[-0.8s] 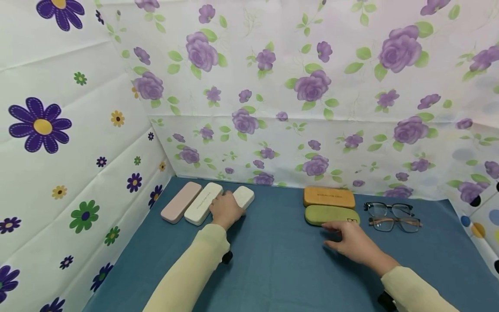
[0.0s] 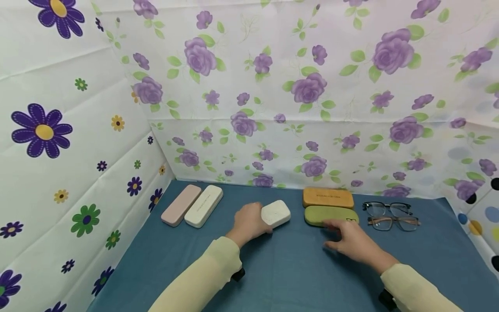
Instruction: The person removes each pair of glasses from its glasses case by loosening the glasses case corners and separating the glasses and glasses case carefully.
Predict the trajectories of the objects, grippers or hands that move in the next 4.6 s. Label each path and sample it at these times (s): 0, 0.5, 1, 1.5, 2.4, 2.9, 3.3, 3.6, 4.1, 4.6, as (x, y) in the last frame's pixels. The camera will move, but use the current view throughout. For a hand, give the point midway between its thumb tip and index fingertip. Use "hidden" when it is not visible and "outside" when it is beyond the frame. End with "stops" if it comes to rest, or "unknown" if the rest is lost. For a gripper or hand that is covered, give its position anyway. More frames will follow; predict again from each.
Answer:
white patterned glasses case: (268, 216) (293, 231) (308, 245) stops
left hand: (265, 218) (288, 230) (300, 245) (304, 246) (294, 241) (287, 242) stops
right hand: (317, 231) (318, 231) (317, 240) stops

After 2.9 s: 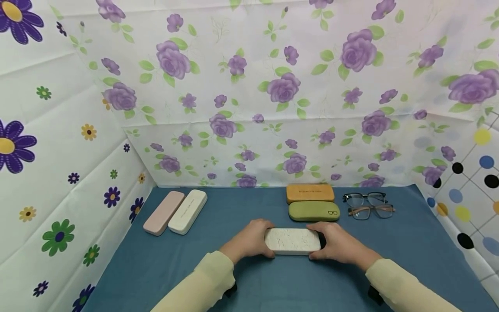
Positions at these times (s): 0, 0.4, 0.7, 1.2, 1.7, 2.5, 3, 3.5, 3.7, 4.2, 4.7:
right hand: (303, 238) (302, 237) (303, 237) (302, 238) (303, 236) (302, 232) (303, 232) (305, 226) (304, 224) (303, 221) (302, 215)

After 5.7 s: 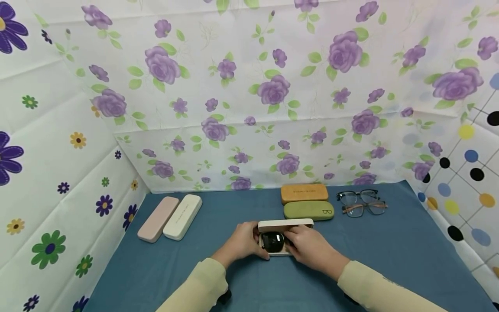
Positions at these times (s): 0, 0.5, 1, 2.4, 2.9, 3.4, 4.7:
black sunglasses: (282, 240) (283, 241) (283, 240) (279, 243) (283, 243) (305, 244) (373, 224)
right hand: (280, 237) (282, 239) (283, 237) (284, 240) (287, 238) (304, 239) (367, 220)

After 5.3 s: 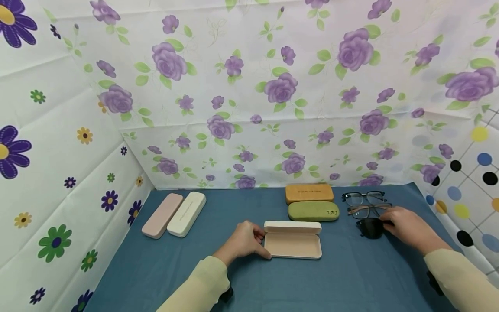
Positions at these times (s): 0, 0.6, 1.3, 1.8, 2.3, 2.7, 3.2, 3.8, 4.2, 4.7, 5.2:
left hand: (266, 243) (266, 243) (266, 243) (266, 244) (266, 243) (266, 243) (266, 244) (267, 230) (265, 222) stops
right hand: (374, 222) (375, 221) (380, 230) (381, 224) (376, 219) (364, 212) (323, 218) (311, 224) stops

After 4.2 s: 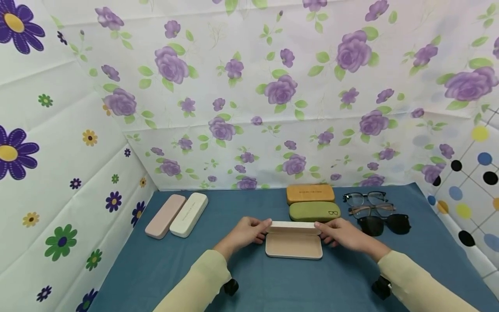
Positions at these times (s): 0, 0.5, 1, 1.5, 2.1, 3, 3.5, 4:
left hand: (266, 223) (267, 224) (268, 226) (268, 227) (267, 230) (266, 239) (269, 244) (271, 244)
right hand: (312, 226) (312, 226) (311, 226) (311, 227) (311, 228) (312, 239) (310, 241) (308, 242)

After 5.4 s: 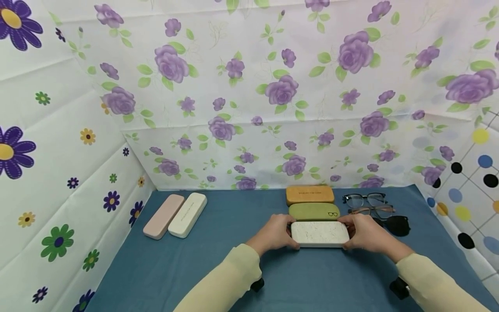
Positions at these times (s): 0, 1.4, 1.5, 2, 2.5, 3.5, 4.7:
white glasses case with lettering: (187, 215) (187, 215) (187, 215) (187, 215) (187, 215) (190, 211) (249, 217)
left hand: (296, 233) (294, 233) (291, 230) (245, 203) (209, 197) (194, 206) (249, 216)
right hand: (333, 231) (332, 230) (332, 229) (321, 213) (306, 219) (300, 223) (287, 221)

